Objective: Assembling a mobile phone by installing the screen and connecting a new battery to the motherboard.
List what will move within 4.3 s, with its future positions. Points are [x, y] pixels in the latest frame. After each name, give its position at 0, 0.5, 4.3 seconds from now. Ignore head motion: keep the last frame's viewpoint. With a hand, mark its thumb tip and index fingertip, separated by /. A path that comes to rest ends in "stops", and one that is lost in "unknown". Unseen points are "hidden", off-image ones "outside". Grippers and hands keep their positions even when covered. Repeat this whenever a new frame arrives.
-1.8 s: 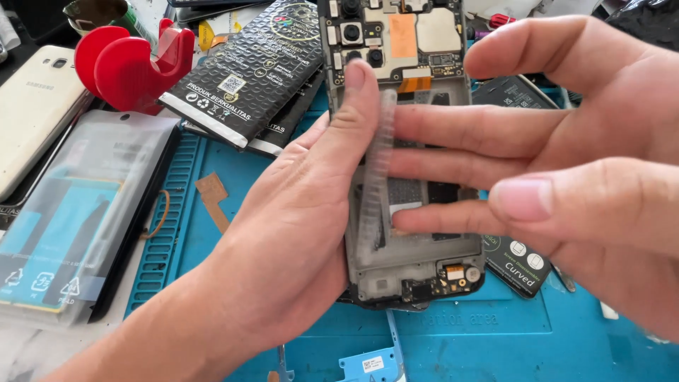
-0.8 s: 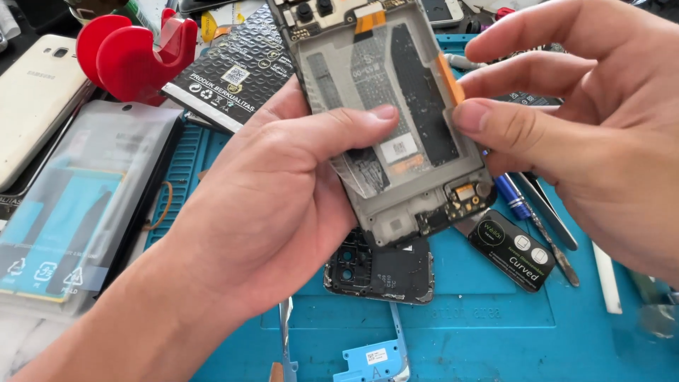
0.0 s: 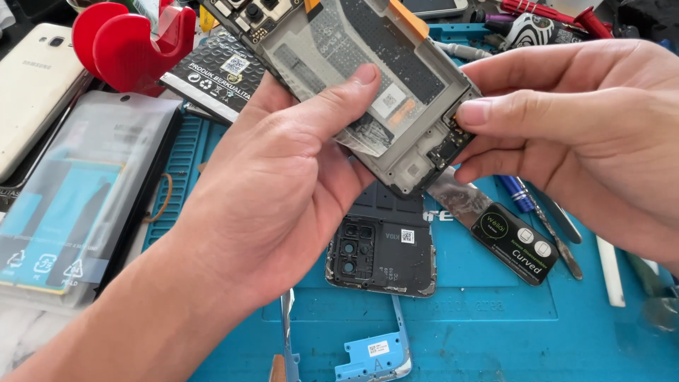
opened phone chassis with motherboard: [345, 66] [354, 68] [456, 214]
left hand: [368, 69]/[374, 44] [384, 113]/[394, 97] [396, 256]/[424, 214]

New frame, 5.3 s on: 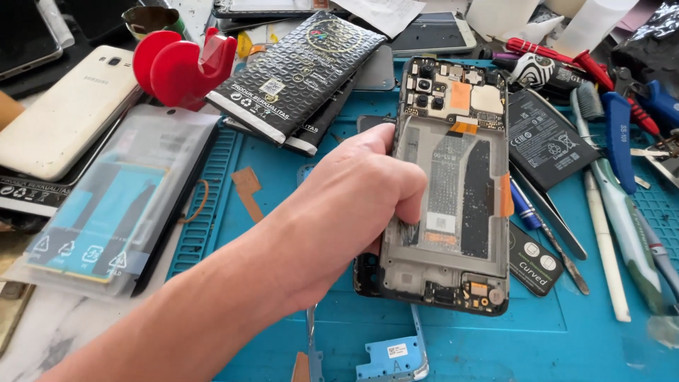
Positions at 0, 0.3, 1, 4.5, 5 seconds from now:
opened phone chassis with motherboard: [451, 180] [449, 169] [443, 167] [423, 130] [416, 128]
black Mi phone battery: [545, 139] [545, 139] [545, 139] [439, 154] [428, 147]
left hand: [406, 214]/[412, 181] [412, 162]/[409, 158] [404, 102]/[432, 126] [414, 143]/[467, 118] [414, 117]/[421, 114]

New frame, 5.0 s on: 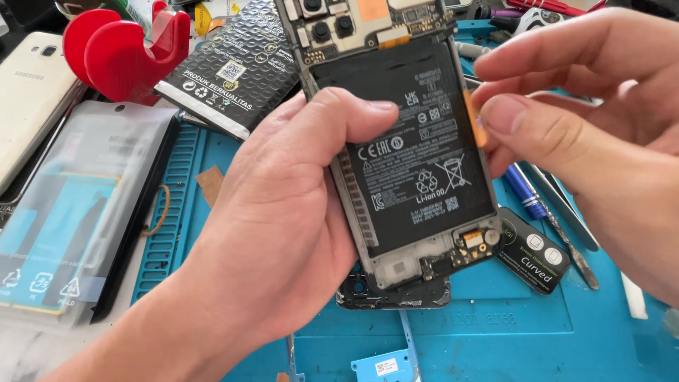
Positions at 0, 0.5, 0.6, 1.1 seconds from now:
opened phone chassis with motherboard: [390, 122] [424, 60] [437, 46] [414, 112]
black Mi phone battery: [408, 143] [433, 69] [448, 57] [429, 126]
left hand: [386, 110]/[396, 103] [418, 112]/[416, 32] [438, 134]/[446, 52] [398, 121]/[403, 92]

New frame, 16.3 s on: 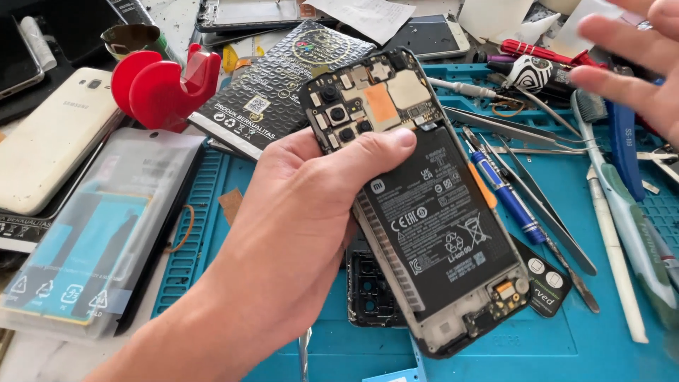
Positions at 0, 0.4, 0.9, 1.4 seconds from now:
opened phone chassis with motherboard: [414, 196] [424, 170] [468, 120] [487, 170]
black Mi phone battery: [432, 218] [449, 186] hidden hidden
left hand: [407, 133]/[413, 146] [406, 117]/[411, 128] [440, 153]/[400, 110] [439, 167]/[411, 145]
right hand: [639, 32]/outside [503, 162]/[472, 77] [543, 202]/[487, 117] [582, 207]/[503, 155]

